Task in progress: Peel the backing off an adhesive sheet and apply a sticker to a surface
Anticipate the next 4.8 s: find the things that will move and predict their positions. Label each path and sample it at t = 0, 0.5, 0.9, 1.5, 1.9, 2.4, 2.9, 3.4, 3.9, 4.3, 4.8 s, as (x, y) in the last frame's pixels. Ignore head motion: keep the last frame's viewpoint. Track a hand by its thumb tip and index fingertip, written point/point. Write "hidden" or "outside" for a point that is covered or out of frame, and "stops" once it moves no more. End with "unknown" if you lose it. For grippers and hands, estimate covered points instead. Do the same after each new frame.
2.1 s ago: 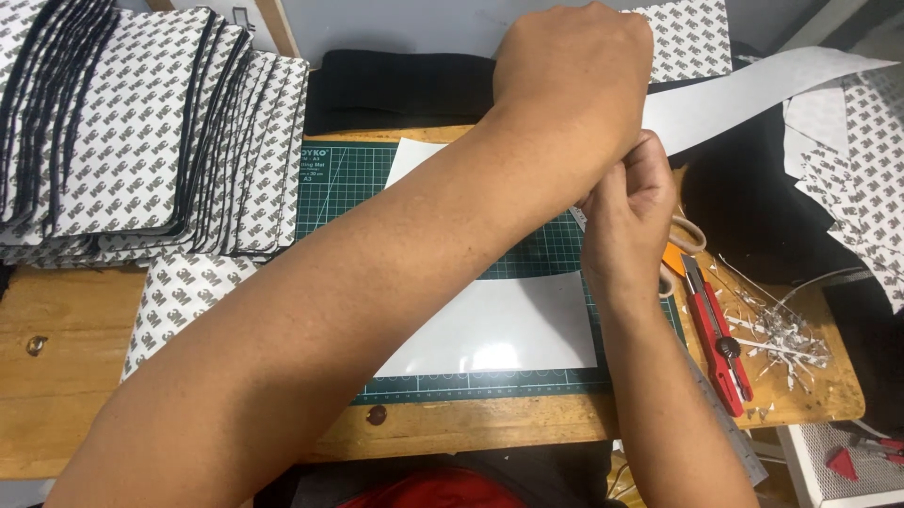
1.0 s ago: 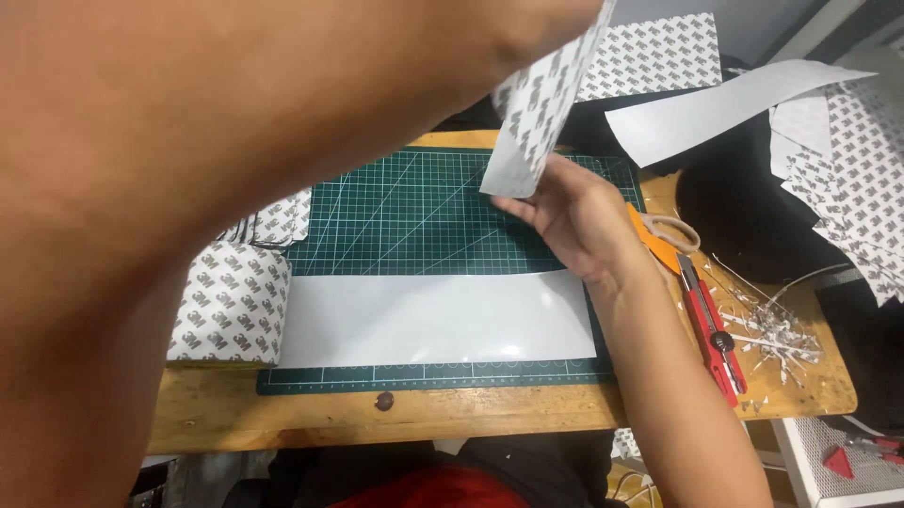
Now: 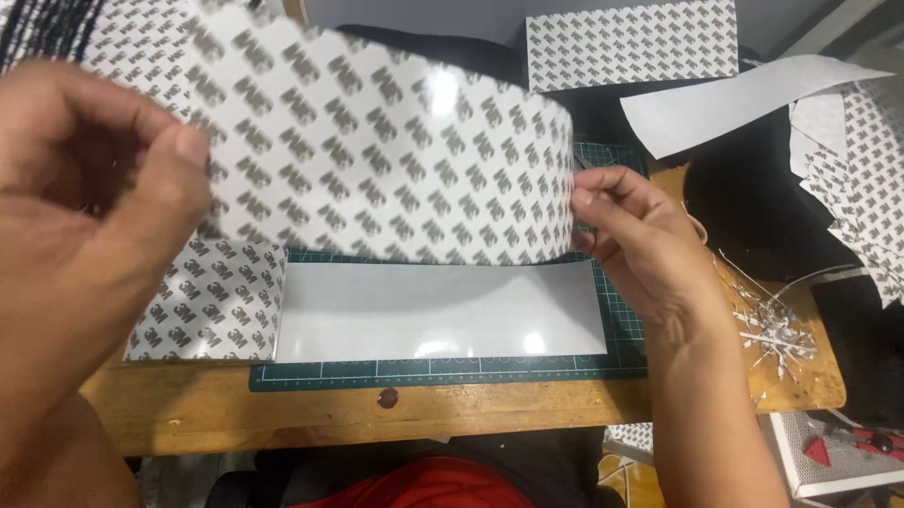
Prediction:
3M-printed adhesive sheet: (388, 148) (424, 259) (453, 281) (461, 298) (465, 304) (463, 297) (455, 301) (455, 304) (460, 307) (450, 312) (453, 311)
left hand: (201, 155)/(177, 154) (260, 285)/(246, 289) (306, 311)/(293, 329) (325, 321)/(317, 349) (348, 329)/(328, 355) (336, 325)/(312, 344) (331, 320)/(306, 340) (335, 325)/(312, 335) (340, 327)/(317, 336) (332, 324)/(310, 350) (338, 327)/(313, 337)
right hand: (575, 201)/(575, 186) (608, 263)/(614, 252) (617, 293)/(624, 277) (619, 320)/(624, 288) (615, 332)/(616, 299) (613, 326)/(614, 286) (609, 328)/(611, 290) (606, 334)/(607, 295) (606, 333)/(607, 298) (604, 335)/(605, 299) (599, 336)/(602, 299)

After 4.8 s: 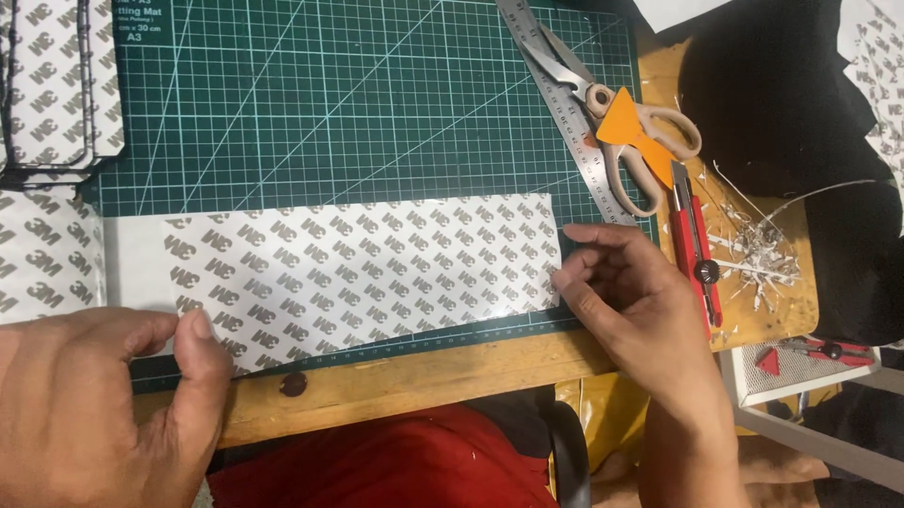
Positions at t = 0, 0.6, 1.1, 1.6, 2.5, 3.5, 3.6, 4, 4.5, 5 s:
left hand: (200, 313)/(165, 329) (202, 306)/(173, 331) (196, 314)/(182, 380) (206, 307)/(191, 370) (211, 309)/(189, 349) (208, 299)/(183, 326) (209, 299)/(182, 329) stops

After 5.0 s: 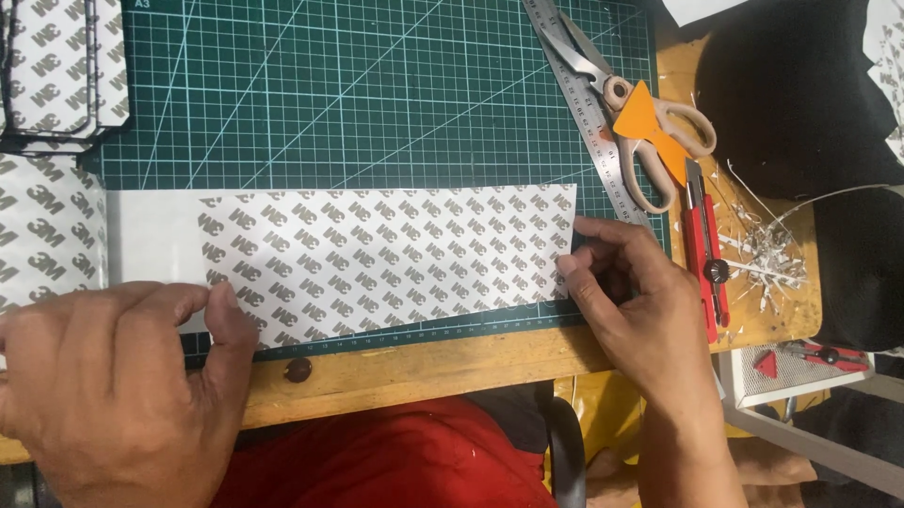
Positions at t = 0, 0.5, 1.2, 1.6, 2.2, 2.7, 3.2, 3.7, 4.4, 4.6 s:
3M-printed adhesive sheet: (393, 258) (379, 257) (377, 253) (383, 257) (386, 257) (388, 254) (395, 253) (400, 247) (407, 241) (410, 238)
left hand: (217, 271)/(186, 308) (215, 280)/(181, 298) (207, 281)/(178, 301) (213, 277)/(182, 301) (214, 276)/(182, 301) (218, 272)/(187, 297) (217, 265)/(200, 303) (218, 255)/(200, 293) (198, 254)/(206, 298) (205, 253)/(206, 303)

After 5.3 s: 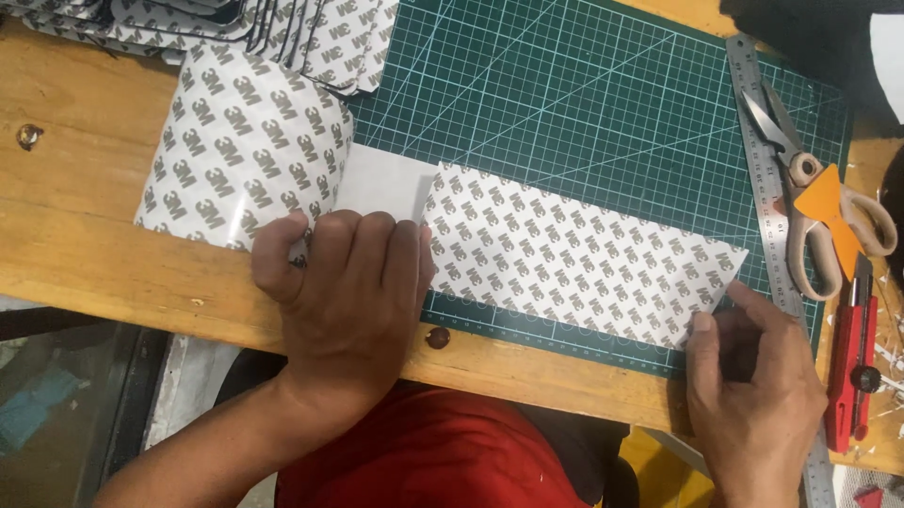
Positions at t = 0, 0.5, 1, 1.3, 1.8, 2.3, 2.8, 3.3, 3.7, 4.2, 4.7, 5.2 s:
3M-printed adhesive sheet: (573, 260) (573, 258) (571, 255) (568, 253) (560, 251) (560, 252) (555, 253) (559, 253) (561, 254) (566, 253) stops
left hand: (409, 217)/(399, 272) (406, 215)/(398, 271) (401, 214)/(398, 271) (393, 213)/(398, 272) (394, 211)/(400, 264) (391, 210)/(400, 267) (393, 209)/(400, 267) (387, 213)/(402, 266) (388, 209)/(403, 267) (402, 207)/(406, 267) (393, 214)/(409, 266) (398, 219)/(414, 256)
right hand: (702, 320)/(740, 288) (704, 318)/(739, 288) (703, 319)/(737, 284) (702, 320)/(736, 286) (701, 326)/(722, 279) (703, 330)/(690, 289) (699, 332)/(691, 290) (689, 319)/(689, 290) (653, 293)/(688, 290) (659, 311)/(622, 257) (609, 275)/(597, 227) (522, 283)/(508, 220)

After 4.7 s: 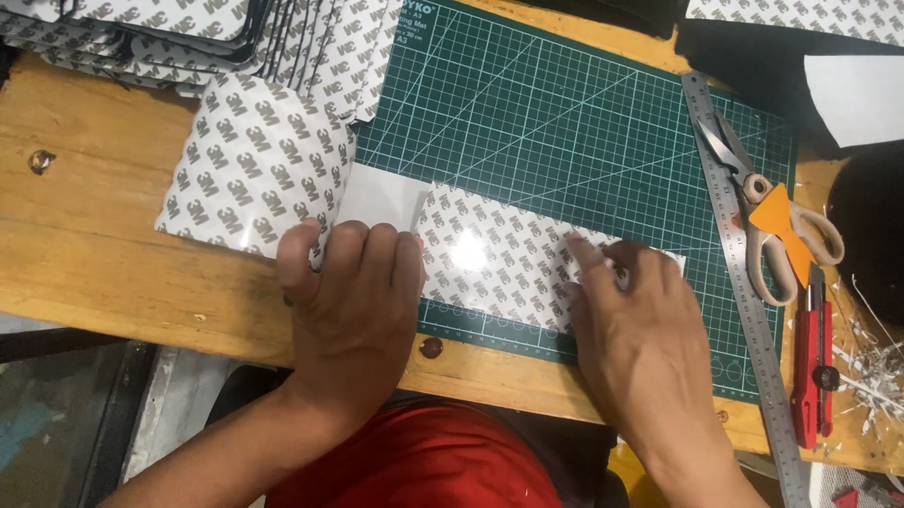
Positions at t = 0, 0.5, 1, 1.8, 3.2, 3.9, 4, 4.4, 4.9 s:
orange plastic scraper: (781, 231) (781, 231) (781, 231) (781, 231) (781, 231) (781, 231) (781, 231) (760, 232) (690, 230)
left hand: (384, 235)/(400, 282) (389, 239)/(404, 273) (388, 239)/(403, 271) (385, 237)/(402, 260) (320, 249)/(306, 248) (320, 257)/(312, 246) (329, 252)/(318, 251) (347, 246)/(328, 248) (397, 292)/(392, 312)
right hand: (584, 288)/(571, 244) (505, 297)/(491, 239) (482, 297)/(462, 234) (456, 297)/(442, 231) (498, 332)/(521, 244) (736, 304)/(780, 266) (754, 282)/(795, 249) (756, 245)/(773, 220) (683, 243)/(729, 199)

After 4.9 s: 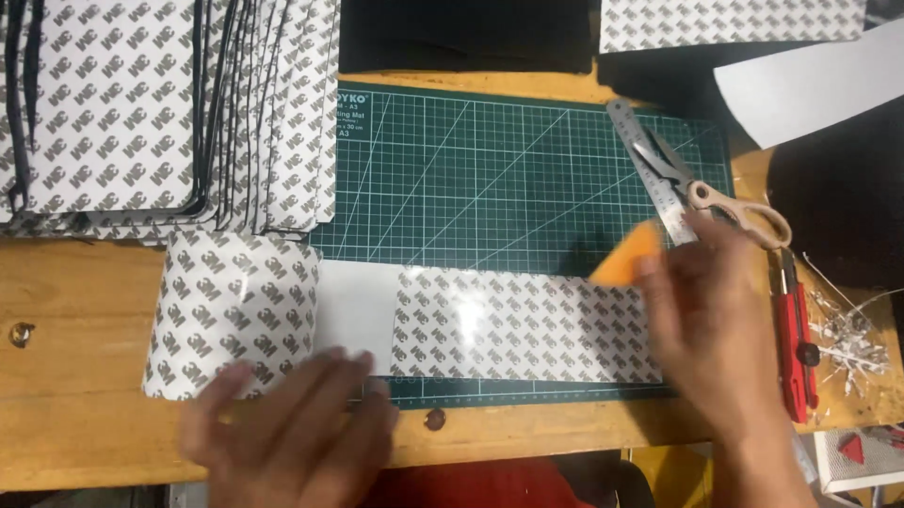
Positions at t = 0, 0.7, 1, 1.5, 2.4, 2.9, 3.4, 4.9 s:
orange plastic scraper: (643, 261) (553, 301) (629, 312) (599, 316) (456, 309) (638, 333) (649, 324) (444, 342)
left hand: (389, 393)/(388, 414) (481, 382)/(460, 346) (476, 385)/(457, 343) (476, 398)/(467, 361) (498, 450)/(478, 390) (495, 449)/(476, 388) (491, 442)/(476, 392) (467, 457)/(455, 416)
right hand: (639, 275)/(670, 226) (547, 315)/(539, 281) (623, 328)/(622, 300) (615, 361)/(601, 293) (481, 340)/(450, 288) (650, 371)/(634, 322) (649, 357)/(651, 316) (475, 366)/(430, 312)

